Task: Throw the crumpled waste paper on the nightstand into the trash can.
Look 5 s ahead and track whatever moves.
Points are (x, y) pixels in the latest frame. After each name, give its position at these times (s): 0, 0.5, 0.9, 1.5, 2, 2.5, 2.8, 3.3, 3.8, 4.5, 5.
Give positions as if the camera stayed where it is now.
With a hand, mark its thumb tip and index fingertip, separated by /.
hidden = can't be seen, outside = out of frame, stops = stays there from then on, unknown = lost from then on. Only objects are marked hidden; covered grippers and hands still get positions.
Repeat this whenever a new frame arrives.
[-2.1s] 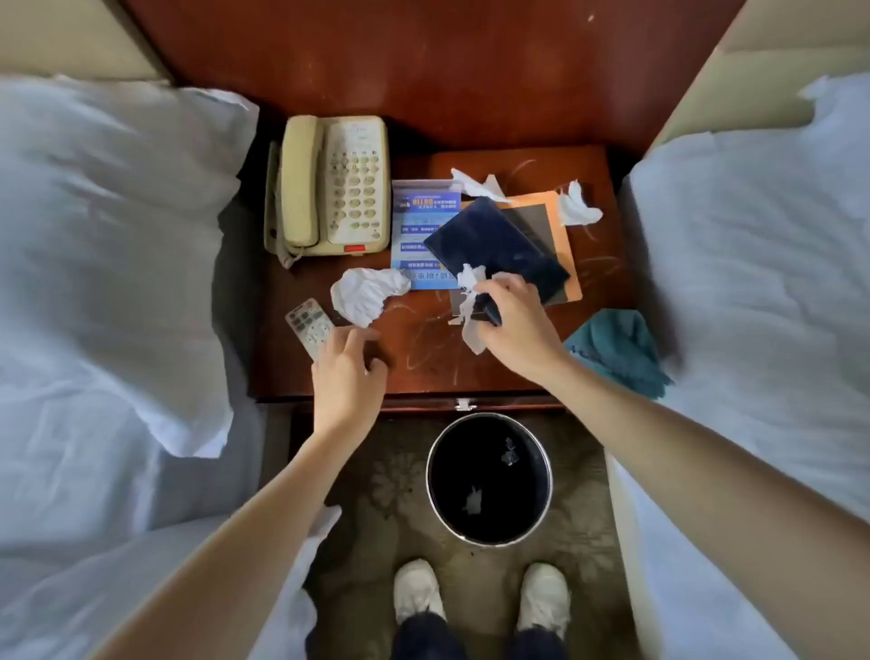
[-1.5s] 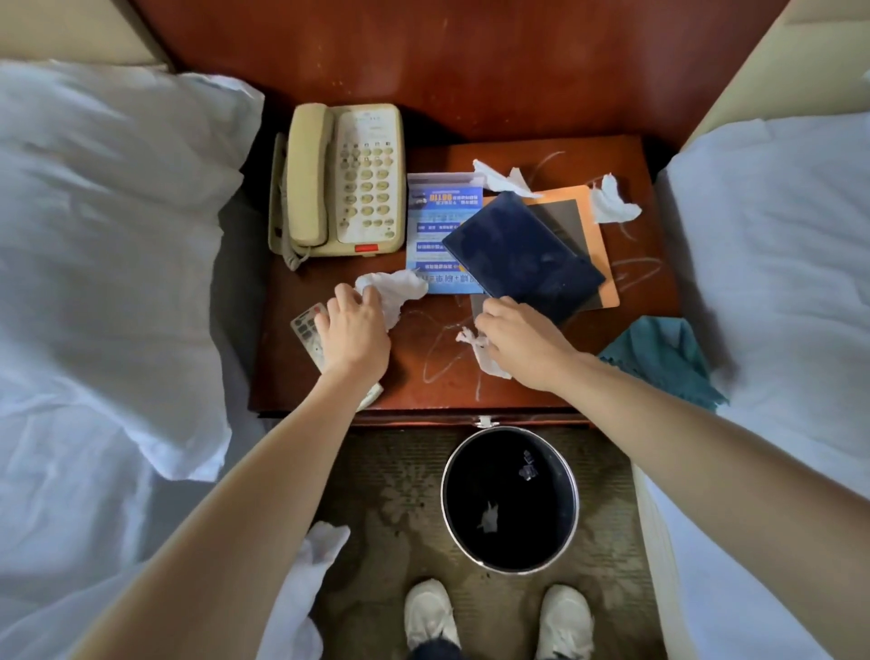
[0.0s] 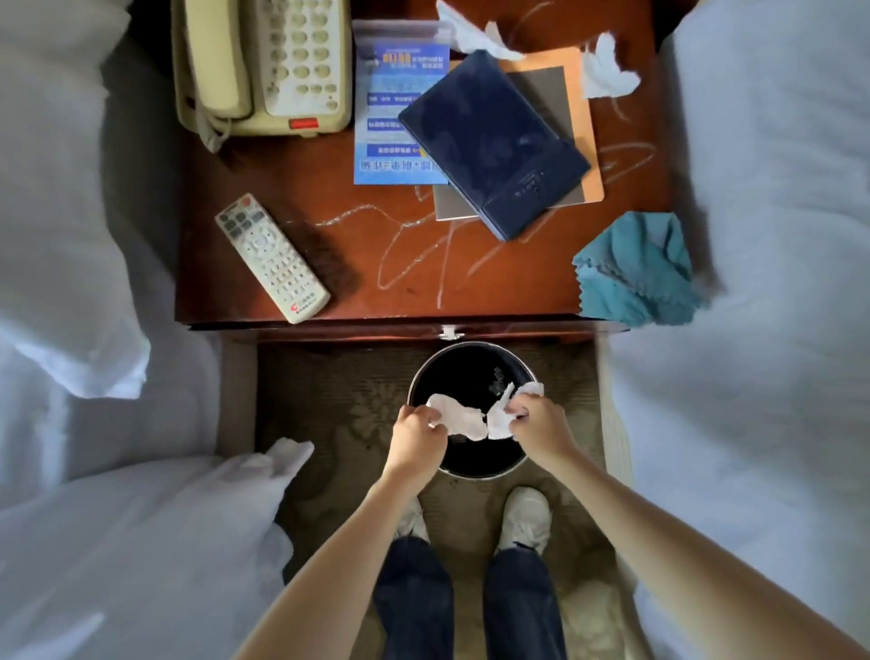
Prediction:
large crumpled white tissue: (457, 416) (441, 391) stops
twisted white tissue scrap: (506, 411) (490, 397) stops
flat white tissue piece: (472, 34) (472, 34) (472, 34) (472, 34) (483, 38) (487, 21) (492, 12) (466, 186) (475, 332) hidden hidden
small crumpled white tissue: (606, 71) (606, 71) (606, 71) (606, 71) (599, 62) (593, 67) (607, 50) (521, 212) (480, 396) hidden hidden
left hand: (432, 427)/(438, 417) (433, 417)/(446, 410) (433, 382)/(449, 377) (438, 106)/(446, 96) (446, 26)/(479, 10) outside outside (424, 188)/(428, 242) (452, 366)/(455, 360) (471, 396)/(478, 382) (456, 371)/(454, 383)
right hand: (522, 423)/(509, 419) (503, 422)/(492, 409) (532, 374)/(517, 372) (650, 81)/(637, 72) (611, 72)/(595, 56) (593, 46)/(588, 67) (641, 34)/(612, 29) (542, 201)/(526, 213) (495, 387)/(482, 396) (500, 404)/(483, 394) (491, 367)/(487, 373)

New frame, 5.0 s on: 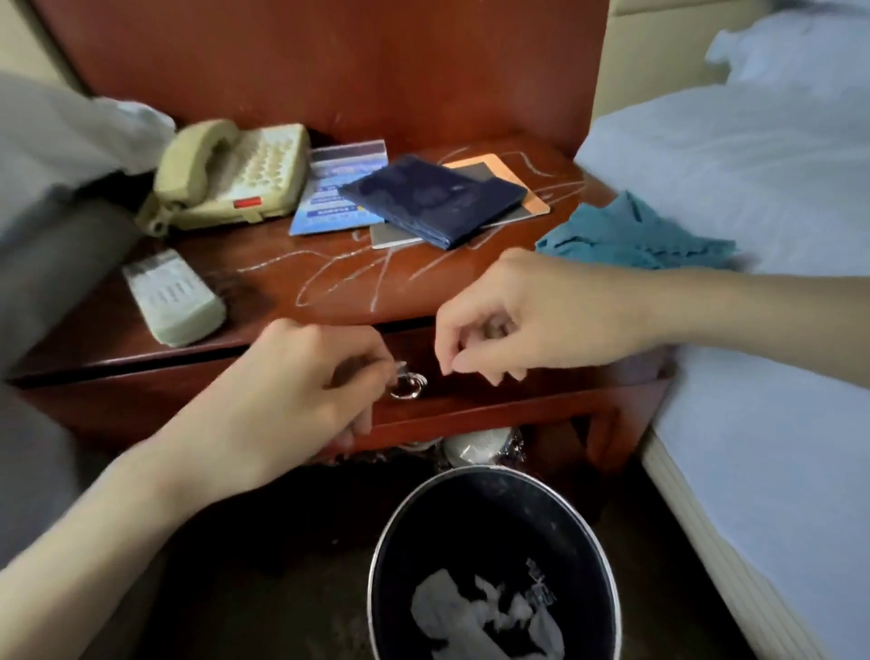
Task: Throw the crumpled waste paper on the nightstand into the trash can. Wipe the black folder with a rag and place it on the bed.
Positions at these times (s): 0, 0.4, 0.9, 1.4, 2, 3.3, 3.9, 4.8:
dark navy folder: (432, 199) (432, 199) (436, 195) (426, 192) (431, 180) (407, 124) (372, 109) (454, 121)
teal rag: (628, 238) (628, 238) (628, 238) (635, 265) (621, 171) (362, 78) (359, 140) (450, 85)
left hand: (394, 367)/(395, 394) (310, 188)/(317, 200) (452, 235)/(444, 193) (446, 232)/(447, 195) (434, 159)/(423, 182) (307, 119)/(347, 97) (305, 127)/(331, 91) (363, 108)/(418, 88)
right hand: (451, 359)/(449, 375) (439, 198)/(426, 209) (523, 248)/(494, 225) (560, 275)/(539, 231) (578, 115)/(571, 94) (362, 118)/(332, 52) (343, 188)/(309, 109) (418, 122)/outside

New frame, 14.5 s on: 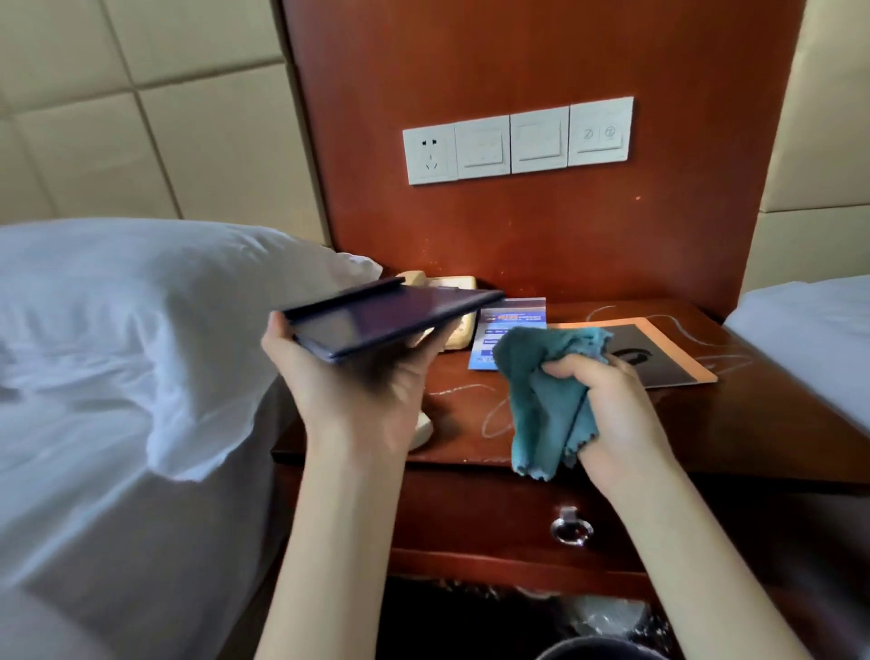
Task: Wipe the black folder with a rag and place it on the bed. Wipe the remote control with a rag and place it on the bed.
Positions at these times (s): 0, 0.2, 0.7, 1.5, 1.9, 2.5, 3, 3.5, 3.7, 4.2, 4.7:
dark navy folder: (387, 317) (285, 317) outside (8, 428) (8, 428) (8, 428) hidden hidden hidden hidden hidden
teal rag: (546, 395) (493, 408) (418, 447) (441, 439) (597, 373) (610, 399) (634, 358) (678, 317) (792, 318) (654, 307) (716, 335)
white remote control: (420, 429) (420, 429) (420, 429) (420, 429) (420, 429) (386, 389) (573, 401) (655, 323) (731, 364) (603, 255) (692, 271)
left hand: (305, 298)/(390, 272) (240, 303)/(298, 289) outside (223, 380)/(248, 369) (439, 363)/(457, 361) (410, 402)/(363, 389) (560, 393)/(600, 389) (639, 298)/(672, 316) (722, 344)/(743, 357) (614, 276)/(598, 258) (671, 305)/(683, 251)
right hand: (539, 369)/(536, 355) (485, 378)/(480, 364) (405, 413)/(396, 403) (427, 409)/(421, 397) (583, 339)/(575, 320) (600, 368)/(589, 355) (615, 333)/(624, 318) (650, 326)/(653, 267) (763, 311)/(780, 270) (623, 320)/(625, 265) (687, 300)/(676, 264)

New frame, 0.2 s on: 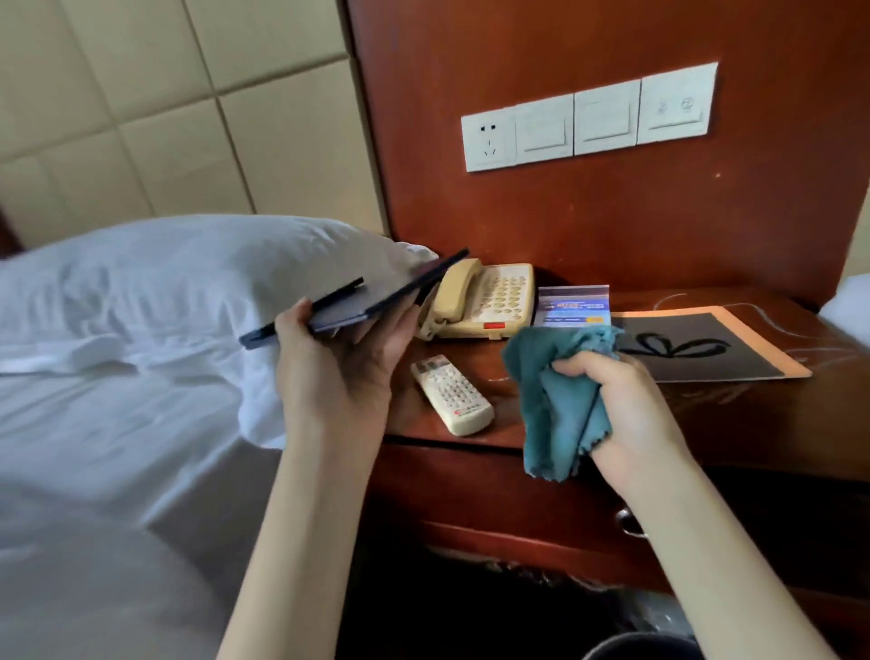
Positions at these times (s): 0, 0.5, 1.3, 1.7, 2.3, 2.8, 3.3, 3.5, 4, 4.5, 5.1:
dark navy folder: (360, 302) (106, 365) (135, 395) stops
teal rag: (557, 395) (482, 429) (505, 423) (672, 362) (685, 389) (714, 348) (770, 304) outside (742, 293) (816, 323) outside
white remote control: (451, 393) (451, 393) (451, 393) (451, 393) (467, 375) (749, 392) (828, 320) outside (824, 263) outside outside
left hand: (321, 289)/(370, 276) (87, 355)/(112, 351) (305, 360)/(326, 350) (502, 349)/(521, 347) (471, 387)/(424, 373) (631, 381)/(676, 379) (723, 283)/(762, 303) (824, 333)/(850, 347) (697, 260)/(678, 241) (762, 290)/(779, 231) (725, 314)/(807, 328)
right hand: (549, 365)/(544, 351) (469, 396)/(460, 386) (491, 393)/(486, 381) (658, 326)/(650, 306) (675, 358)/(661, 344) (693, 321)/(704, 304) (736, 313)/(741, 249) outside (706, 306)/(710, 248) (783, 284)/(770, 246) outside

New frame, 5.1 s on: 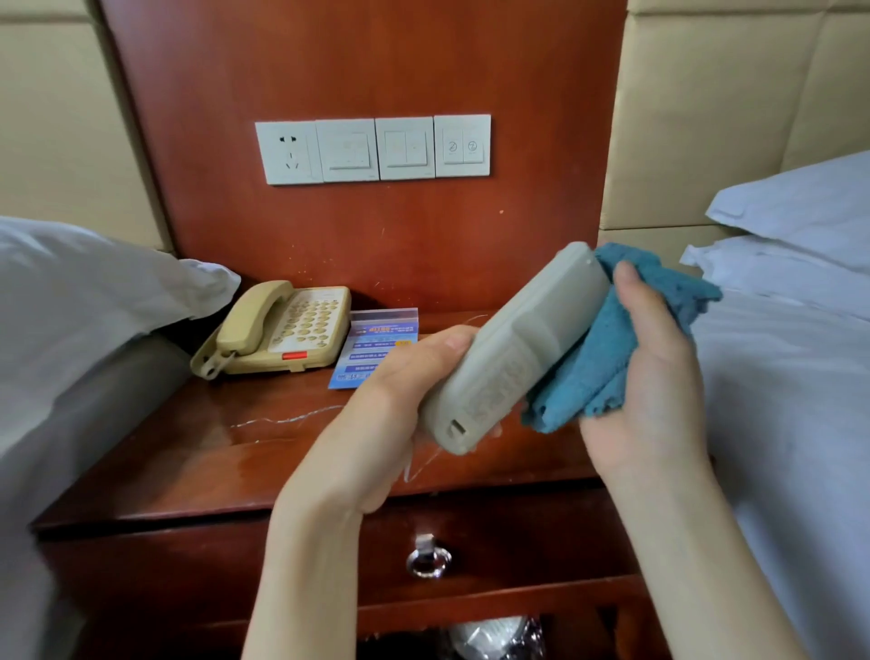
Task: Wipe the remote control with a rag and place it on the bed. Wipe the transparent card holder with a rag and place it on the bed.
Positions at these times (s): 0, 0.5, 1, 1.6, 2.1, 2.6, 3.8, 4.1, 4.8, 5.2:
teal rag: (612, 340) (586, 330) (516, 343) (474, 374) (455, 396) (436, 406) (98, 605) (106, 599) (148, 577) (307, 396)
white remote control: (517, 347) (499, 364) (438, 307) (435, 331) (366, 322) (320, 311) outside outside outside outside
left hand: (466, 336)/(528, 346) (486, 329)/(521, 350) (483, 322)/(472, 293) (413, 315)/(453, 307) (351, 316)/(392, 300) (317, 302)/(313, 284) outside outside outside (29, 281)/(64, 269)
right hand: (615, 264)/(609, 256) (548, 296)/(543, 273) (510, 304)/(500, 262) (466, 397)/(423, 342) (451, 407)/(416, 359) (443, 417)/(403, 375) (113, 537)/(54, 526) (120, 537)/(61, 522) (161, 514)/(109, 497) (310, 348)/(300, 330)

